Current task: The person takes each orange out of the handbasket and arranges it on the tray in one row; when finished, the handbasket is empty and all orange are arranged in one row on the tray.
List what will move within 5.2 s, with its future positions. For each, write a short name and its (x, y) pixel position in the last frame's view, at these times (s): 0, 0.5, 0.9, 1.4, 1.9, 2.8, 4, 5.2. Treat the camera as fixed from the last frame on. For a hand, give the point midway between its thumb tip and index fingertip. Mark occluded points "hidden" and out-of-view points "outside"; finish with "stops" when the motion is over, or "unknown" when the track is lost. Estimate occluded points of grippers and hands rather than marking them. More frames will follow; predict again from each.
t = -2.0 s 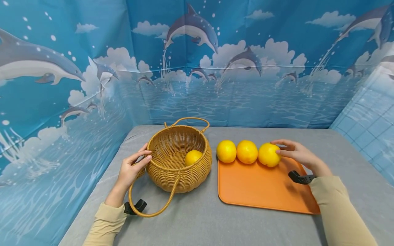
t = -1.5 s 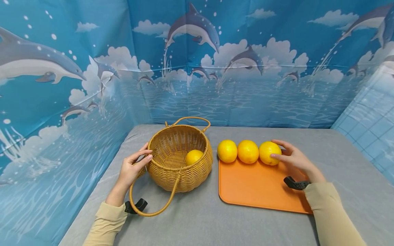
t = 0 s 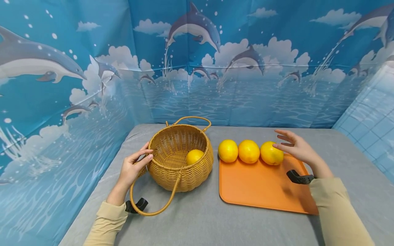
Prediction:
orange: (196, 159) (196, 159) (196, 159) (196, 159) (196, 159) (196, 159) (190, 161) (185, 158)
right hand: (280, 137) (263, 116) (235, 112) (200, 123) (179, 140) (184, 156) (188, 154) (182, 150)

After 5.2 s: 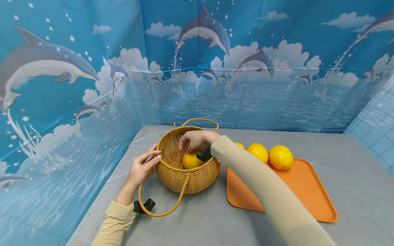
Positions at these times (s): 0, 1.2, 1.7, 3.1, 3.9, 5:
orange: (193, 160) (192, 160) (188, 159) (242, 121) (313, 138) (307, 158)
right hand: (190, 152) (193, 160) (189, 157) (254, 115) (328, 136) (318, 153)

